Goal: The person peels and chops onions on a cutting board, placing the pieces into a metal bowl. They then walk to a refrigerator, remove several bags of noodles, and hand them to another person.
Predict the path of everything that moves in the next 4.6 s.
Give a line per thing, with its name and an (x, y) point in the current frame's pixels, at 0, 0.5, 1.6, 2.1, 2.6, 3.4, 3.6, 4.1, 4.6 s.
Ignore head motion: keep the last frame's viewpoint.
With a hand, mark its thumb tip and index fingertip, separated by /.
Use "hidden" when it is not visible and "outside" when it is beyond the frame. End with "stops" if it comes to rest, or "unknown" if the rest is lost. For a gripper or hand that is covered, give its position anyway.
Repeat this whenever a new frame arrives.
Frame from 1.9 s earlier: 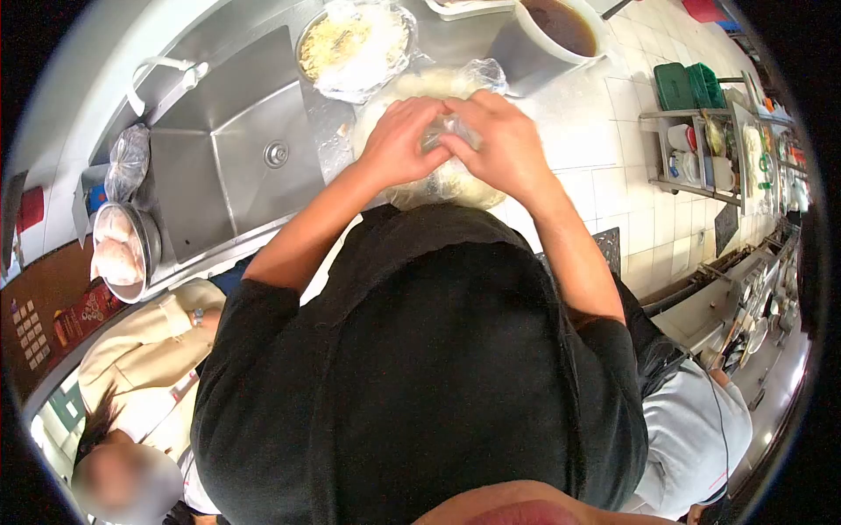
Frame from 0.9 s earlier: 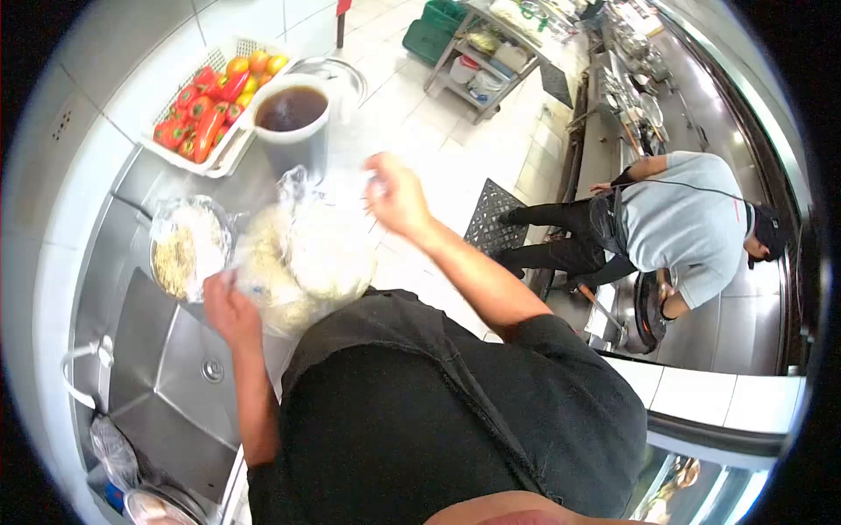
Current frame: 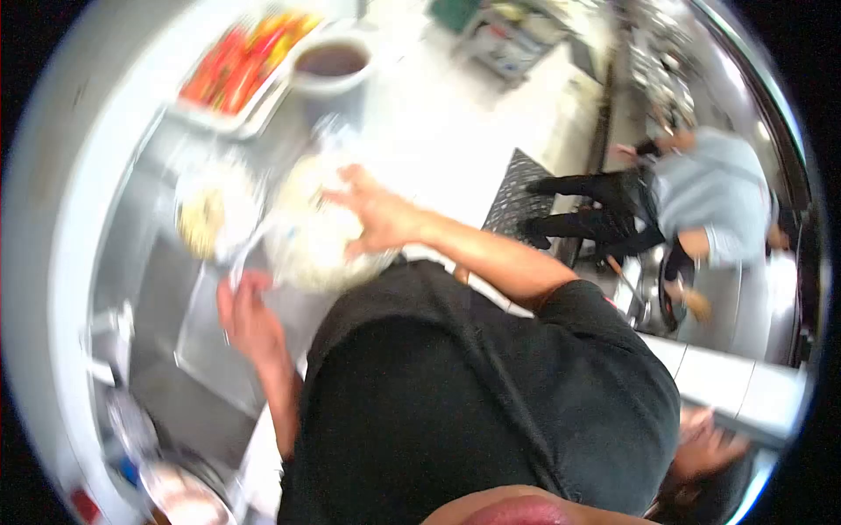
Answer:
large clear plastic bag of noodle packs: (322, 226) (346, 215) (342, 224) (346, 227) (344, 222) (343, 227) (345, 213) (364, 225) (351, 228)
small bag of noodles: hidden hidden (377, 233) (364, 232) (367, 222) (366, 195) (355, 203) (390, 198) (418, 182)
left hand: (243, 283)/(250, 277) (269, 235)/(269, 235) (302, 229)/(297, 199) (312, 235)/(302, 204) (310, 234)/(304, 208) (283, 256)/(261, 224) (298, 250)/(271, 220) (333, 231)/(320, 195) (321, 234)/(304, 203)
right hand: (353, 249)/(325, 193) (361, 261)/(353, 228) (399, 255)/(401, 233) (364, 241)/(372, 209) (365, 255)/(375, 187) (374, 224)/(381, 170) (352, 235)/(368, 169) (381, 194)/(397, 162) (446, 171)/(415, 164)

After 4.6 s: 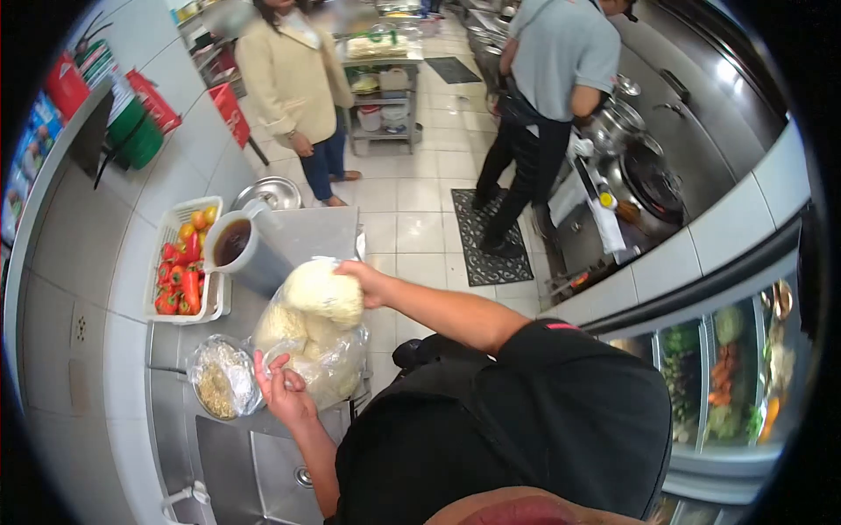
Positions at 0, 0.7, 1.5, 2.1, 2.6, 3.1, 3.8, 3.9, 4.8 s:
large clear plastic bag of noodle packs: (313, 352) (311, 322) stops
small bag of noodles: (323, 291) (463, 95) (410, 49) stops
left hand: (273, 368)/(255, 353) (311, 254)/(276, 242) (359, 115)/(347, 105) (386, 131)/(370, 132) (380, 141)/(364, 143) (388, 169)/(370, 175) (384, 162)/(370, 171) (386, 162)/(371, 171) (389, 180)/(373, 188)
right hand: (334, 271)/(315, 280) (481, 91)/(465, 88) (411, 43)/(412, 43) (408, 44)/(423, 46) (411, 42)/(428, 44) (407, 47)/(420, 45) (408, 49)/(421, 46) (409, 46)/(423, 47) (414, 40)/(413, 47)

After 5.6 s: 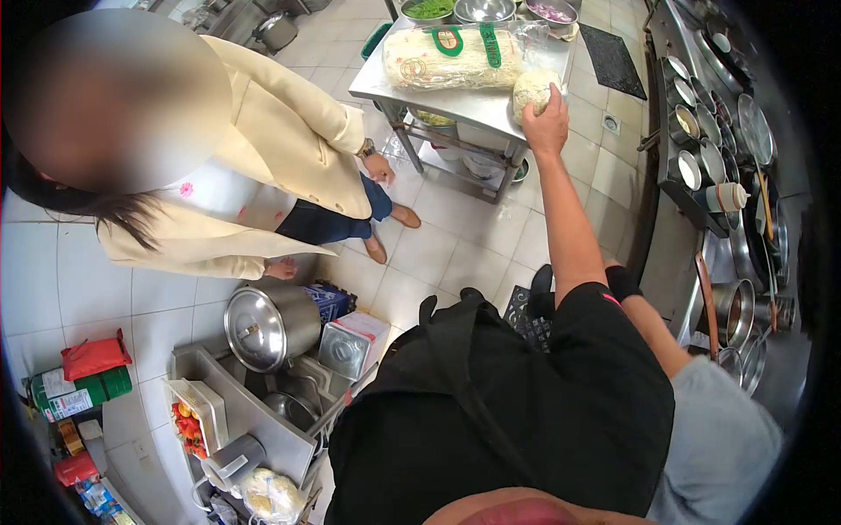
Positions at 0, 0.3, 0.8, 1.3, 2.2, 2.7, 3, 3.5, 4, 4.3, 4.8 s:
small bag of noodles: (535, 96) (535, 96) (532, 99) (535, 109) (547, 109) (547, 114) (550, 130) (522, 195) (520, 152) (524, 137) (520, 216)
right hand: (530, 104)/(553, 86) (532, 116)/(547, 94) (537, 79)/(577, 86) (545, 95)/(556, 96) (562, 127)/(557, 127) (560, 133)/(555, 133) (564, 148)/(558, 151) (543, 212)/(536, 214) (542, 163)/(537, 170) (540, 149)/(533, 155) (538, 229)/(534, 238)

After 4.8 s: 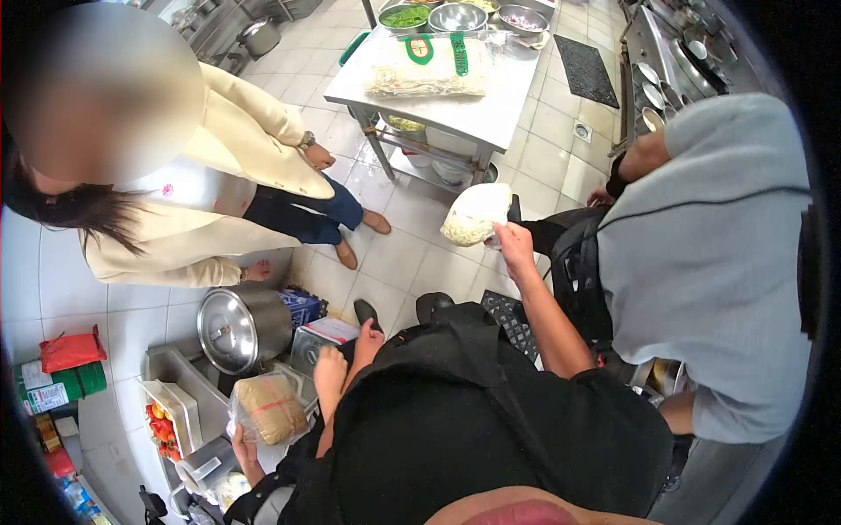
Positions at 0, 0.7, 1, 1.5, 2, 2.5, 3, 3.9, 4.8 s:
small bag of noodles: (476, 214) (455, 316) (462, 308) (434, 317) (405, 353) (380, 374) (365, 368) (368, 340) (479, 92)
left hand: (369, 345)/(361, 332) (432, 261)/(433, 255) (436, 275)/(453, 276) (410, 296)/(434, 293) (374, 341)/(400, 332) (350, 369)/(371, 356) (337, 375)/(349, 358) (330, 409)/(337, 391) (361, 403)/(363, 397)
right hand: (494, 226)/(490, 235) (483, 328)/(491, 342) (488, 322)/(494, 332) (458, 328)/(470, 332) (422, 375)/(421, 327) (391, 398)/(388, 345) (373, 375)/(356, 340) (381, 340)/(365, 327) (471, 81)/(486, 85)

